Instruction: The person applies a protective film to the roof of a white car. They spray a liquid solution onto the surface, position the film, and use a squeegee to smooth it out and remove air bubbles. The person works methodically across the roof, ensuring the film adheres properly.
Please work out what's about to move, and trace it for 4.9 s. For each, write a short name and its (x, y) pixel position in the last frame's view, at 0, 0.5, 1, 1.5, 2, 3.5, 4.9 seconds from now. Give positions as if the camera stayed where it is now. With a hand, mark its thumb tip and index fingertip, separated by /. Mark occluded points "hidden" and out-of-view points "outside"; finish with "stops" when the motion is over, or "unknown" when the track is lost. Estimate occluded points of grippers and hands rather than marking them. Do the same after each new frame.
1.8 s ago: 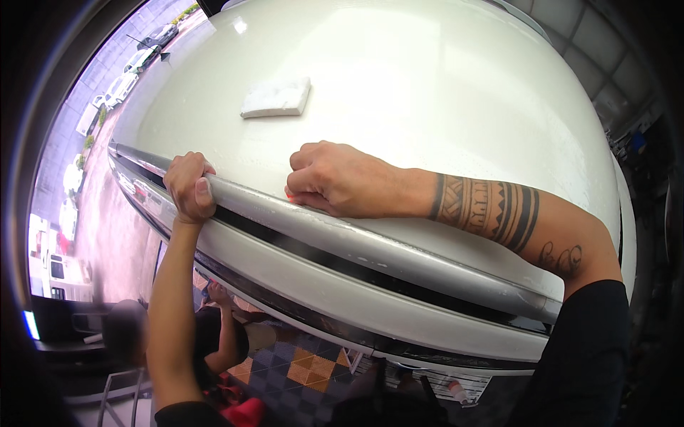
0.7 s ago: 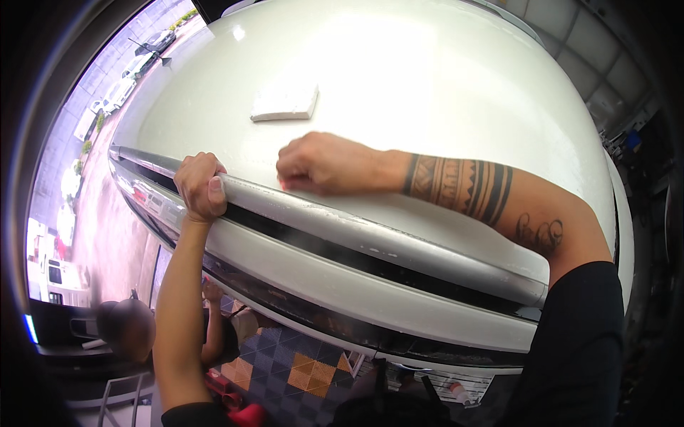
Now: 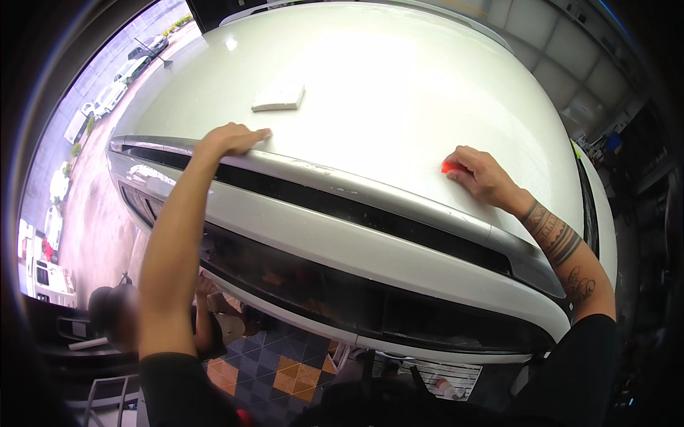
small orange plastic scraper: (449, 168) (505, 194) (433, 186) (315, 169) (362, 173) hidden hidden
left hand: (260, 131)/(245, 132) (338, 143)/(320, 148) (340, 184)/(318, 171) (302, 171)/(272, 164) (281, 171)/(256, 165) (276, 162)/(255, 156) (286, 166)/(248, 155)
right hand: (450, 174)/(450, 166) (503, 195)/(505, 198) (439, 186)/(432, 184) (320, 167)/(303, 168) (364, 185)/(352, 190) (327, 176)/(325, 169) (319, 168)/(321, 166)

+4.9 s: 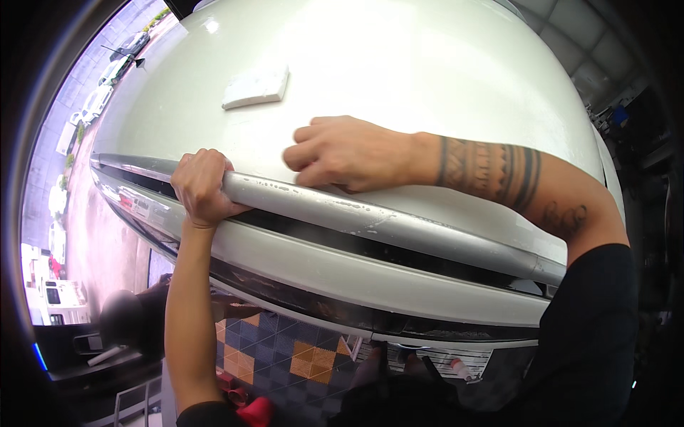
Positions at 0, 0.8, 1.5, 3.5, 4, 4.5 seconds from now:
white rectangular sponge: (256, 88) (451, 158) (133, 154) hidden hidden (172, 128)
small orange plastic scraper: hidden (583, 210) (573, 221) (589, 263) (587, 266) (591, 254)
left hand: (270, 181)/(220, 176) (431, 182)/(434, 143) (176, 141)/(164, 121) (464, 31)/(458, 17) (209, 57)/(195, 54) (185, 118)/(177, 98)
right hand: (312, 183)/(315, 179) (584, 213)/(578, 213) (574, 224)/(569, 218) (595, 265)/(588, 266) (596, 274)/(589, 273) (592, 249)/(587, 246)

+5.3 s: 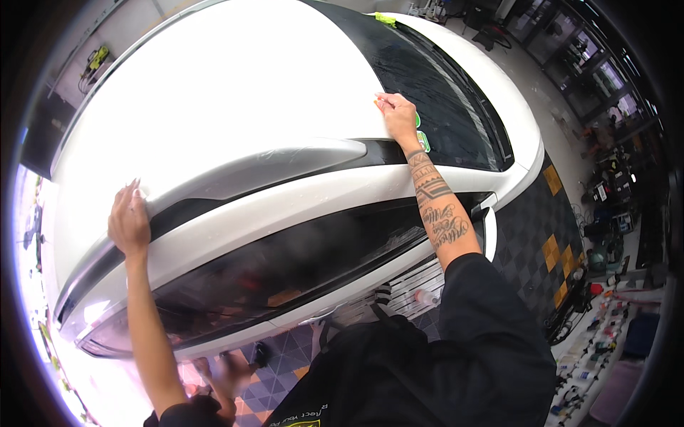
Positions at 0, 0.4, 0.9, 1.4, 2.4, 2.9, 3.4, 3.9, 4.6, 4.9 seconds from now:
white rectangular sponge: (137, 196) (138, 201) (141, 188) (161, 171) (161, 179) (155, 175) (154, 176) (156, 167) (156, 157) (155, 166)
small orange plastic scraper: (377, 99) (367, 137) (387, 127) (379, 124) (384, 129) (383, 134) (369, 136) (369, 109) (371, 93) (364, 103)
left hand: (135, 192)/(136, 180) (130, 201)/(132, 186) (134, 188)/(136, 174) (158, 170)/(158, 162) (154, 175)/(154, 164) (147, 177)/(145, 162) (150, 177)/(147, 157) (151, 173)/(148, 153) stops
right hand: (373, 104)/(371, 99) (378, 128)/(376, 126) (392, 123)/(391, 120) (384, 125)/(384, 120) (385, 129)/(387, 129) (385, 127)/(384, 126) (375, 124)/(375, 123) (373, 114)/(375, 114) (369, 109)/(368, 108) (368, 115)/(367, 112)

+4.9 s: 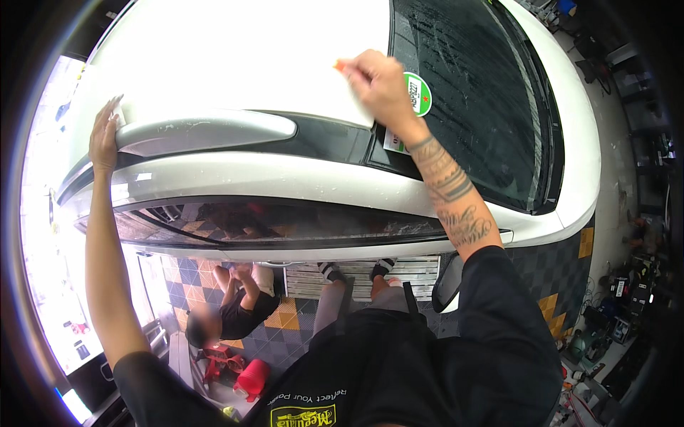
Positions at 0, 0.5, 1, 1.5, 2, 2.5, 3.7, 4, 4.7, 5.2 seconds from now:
small orange plastic scraper: (341, 65) (330, 69) (314, 81) (303, 88) (294, 96) (288, 95) (301, 41) (315, 38) (329, 39) (295, 35)
right hand: (343, 83)/(342, 79) (342, 75)/(341, 74) (325, 81)/(328, 82) (322, 80)/(315, 74) (312, 79)/(308, 73) (306, 84)/(307, 80) (309, 53)/(311, 55) (325, 48)/(326, 50) (345, 42)/(343, 43) (297, 50)/(291, 53)

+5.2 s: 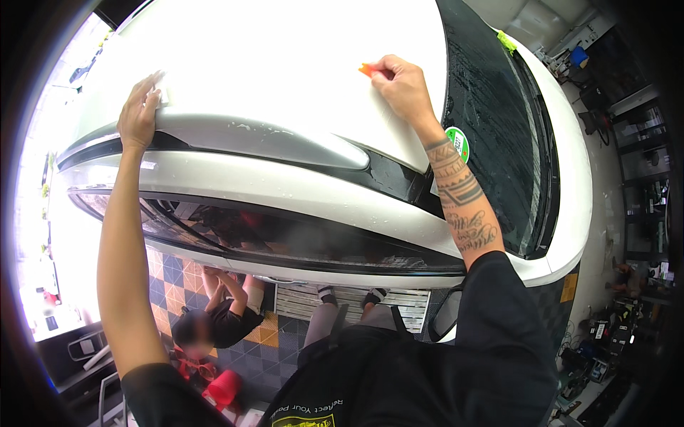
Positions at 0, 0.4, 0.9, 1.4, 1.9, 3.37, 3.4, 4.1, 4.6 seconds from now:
small orange plastic scraper: (366, 69) (325, 122) (339, 100) (339, 73) (344, 59) (296, 93) (314, 67) (359, 133) (379, 119)
right hand: (365, 85)/(358, 85) (345, 105)/(343, 107) (356, 92)/(347, 92) (348, 84)/(338, 84) (340, 74)/(331, 75) (301, 93)/(295, 94) (313, 81)/(305, 83) (386, 107)/(380, 105) (393, 108)/(399, 113)

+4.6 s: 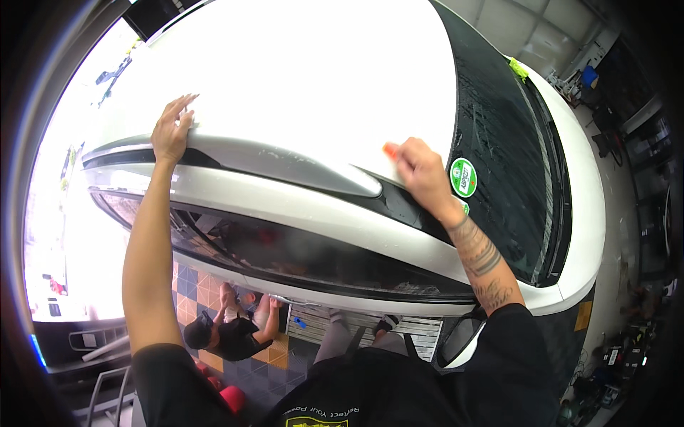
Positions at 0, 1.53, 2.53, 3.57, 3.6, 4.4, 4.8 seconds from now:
white rectangular sponge: (190, 114) hidden (183, 95) stops
small orange plastic scraper: (391, 151) (288, 108) (299, 152) (284, 139) (278, 137) (279, 138) (259, 135)
left hand: (185, 112)/(191, 94) (272, 110)/(273, 106) (285, 141)/(289, 142) (276, 138)/(286, 137) (275, 138)/(286, 137) (270, 134)/(278, 130) (249, 134)/(257, 132)
right hand: (403, 140)/(409, 145) (293, 111)/(296, 102) (370, 194)/(396, 177) (386, 203)/(406, 187) (386, 202)/(406, 186) (391, 206)/(409, 187) (393, 208)/(410, 186)

